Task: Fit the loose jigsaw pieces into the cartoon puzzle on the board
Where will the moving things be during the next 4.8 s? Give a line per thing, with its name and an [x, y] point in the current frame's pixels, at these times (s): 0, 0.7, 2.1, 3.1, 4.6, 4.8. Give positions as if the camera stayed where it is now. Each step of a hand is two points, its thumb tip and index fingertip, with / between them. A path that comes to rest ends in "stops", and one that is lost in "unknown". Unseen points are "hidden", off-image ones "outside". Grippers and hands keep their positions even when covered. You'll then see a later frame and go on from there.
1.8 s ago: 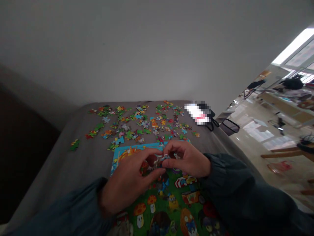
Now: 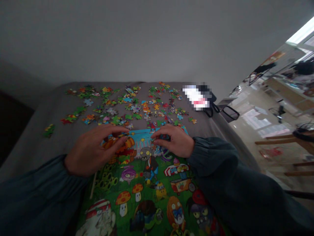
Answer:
blue and green jigsaw piece: [124, 134] [124, 134] [124, 135] [123, 132] [103, 154] [101, 155]
left hand: [127, 138]/[129, 133] [126, 138]/[129, 133] [125, 138]/[129, 132] [129, 136]/[127, 127] [108, 162]/[109, 151] [108, 160]/[103, 152]
right hand: [153, 142]/[150, 140] [157, 140]/[149, 135] [153, 145]/[150, 128] [155, 140]/[153, 135] [159, 135]/[153, 135] [159, 135]/[153, 135]

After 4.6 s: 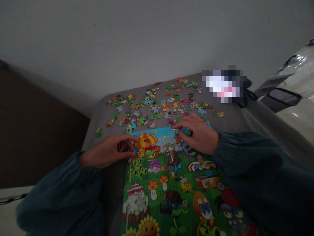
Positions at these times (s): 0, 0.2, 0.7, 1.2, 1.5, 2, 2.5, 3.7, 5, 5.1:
yellow patterned jigsaw piece: hidden hidden hidden hidden hidden hidden hidden [120, 106] [136, 134] [136, 135]
left hand: [138, 154]/[138, 146] [138, 153]/[134, 147] [138, 160]/[130, 150] [137, 161]/[130, 151] [137, 161]/[130, 151] [137, 158]/[129, 151] [136, 157]/[127, 154] [123, 110]/[123, 108] [137, 136]/[136, 137] [136, 138]/[138, 138]
right hand: [179, 131]/[173, 131] [178, 131]/[173, 131] [178, 131]/[174, 133] [178, 131]/[174, 133] [178, 131]/[174, 133] [177, 132]/[173, 134] [177, 133]/[173, 134] [195, 111]/[186, 112] [191, 117]/[186, 118] [192, 117]/[186, 118]

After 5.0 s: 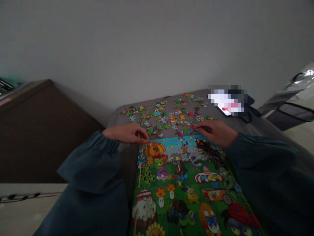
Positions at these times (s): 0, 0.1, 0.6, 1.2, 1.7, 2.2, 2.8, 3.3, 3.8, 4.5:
yellow patterned jigsaw piece: [147, 142] [147, 143] [150, 150] [149, 152] [149, 152] [149, 155] [149, 155] hidden hidden hidden
sky-blue jigsaw piece: [143, 135] [143, 135] [143, 135] [143, 135] [143, 135] [143, 135] [141, 133] [162, 141] [157, 142] [161, 140]
left hand: [148, 143]/[147, 144] [148, 145]/[148, 146] [149, 150]/[149, 149] [150, 152]/[149, 152] [151, 152]/[147, 152] [147, 150]/[138, 148] [144, 134]/[137, 135] [163, 142]/[164, 141] [158, 151]/[158, 143] [163, 147]/[161, 141]

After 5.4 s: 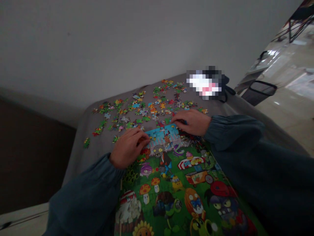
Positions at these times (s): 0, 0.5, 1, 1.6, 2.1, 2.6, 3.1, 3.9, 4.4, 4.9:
sky-blue jigsaw piece: [149, 136] [156, 133] [157, 132] [153, 134] stops
left hand: [150, 139]/[147, 141] [152, 144]/[154, 136] [153, 148]/[157, 138] [154, 149]/[157, 139] [145, 145]/[150, 137] [147, 147]/[151, 138] [130, 129]/[130, 122] [130, 127]/[129, 121] [153, 112]/[150, 104] [153, 107]/[152, 105]
right hand: [175, 123]/[171, 125] [175, 123]/[171, 124] [174, 129]/[168, 129] [174, 142]/[165, 137] [174, 142]/[166, 136] [174, 142]/[165, 136] [170, 130]/[163, 127] [174, 120]/[168, 120] [173, 116]/[168, 116] [174, 112]/[168, 113]

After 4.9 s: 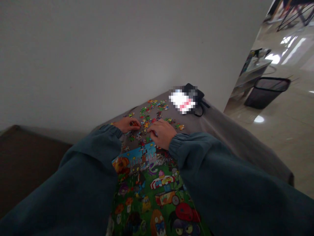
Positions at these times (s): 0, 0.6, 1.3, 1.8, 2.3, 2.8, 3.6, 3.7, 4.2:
orange pumpkin jigsaw piece: [139, 125] [144, 121] [113, 141] [119, 163] [112, 159] [117, 161] [114, 167] [115, 167] [118, 166]
left hand: [140, 127]/[141, 125] [148, 125]/[148, 122] [116, 141]/[118, 141] [116, 161]/[122, 163] [111, 156]/[117, 156] [121, 160]/[122, 157] [116, 168]/[119, 171] [116, 167]/[119, 171] [115, 165]/[122, 169]
right hand: [151, 133]/[148, 134] [148, 135]/[145, 135] [150, 137]/[147, 139] [151, 140]/[148, 142] [151, 142]/[149, 144] stops

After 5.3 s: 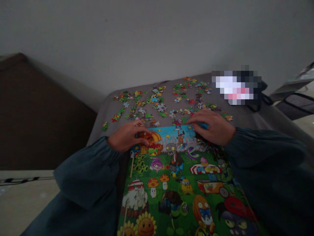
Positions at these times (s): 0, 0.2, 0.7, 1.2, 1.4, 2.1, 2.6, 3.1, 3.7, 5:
orange and blue jigsaw piece: [138, 123] [139, 122] [141, 125] [142, 129] [140, 123] [141, 130] [142, 130] [145, 131] [145, 131] [140, 132]
left hand: [150, 142]/[150, 136] [150, 144]/[145, 137] [141, 128]/[151, 127] [147, 135]/[148, 132] [145, 126]/[145, 126] [146, 133]/[144, 131] [148, 129]/[146, 130] [152, 132]/[152, 129] [152, 137]/[151, 130] [137, 125]/[146, 113]

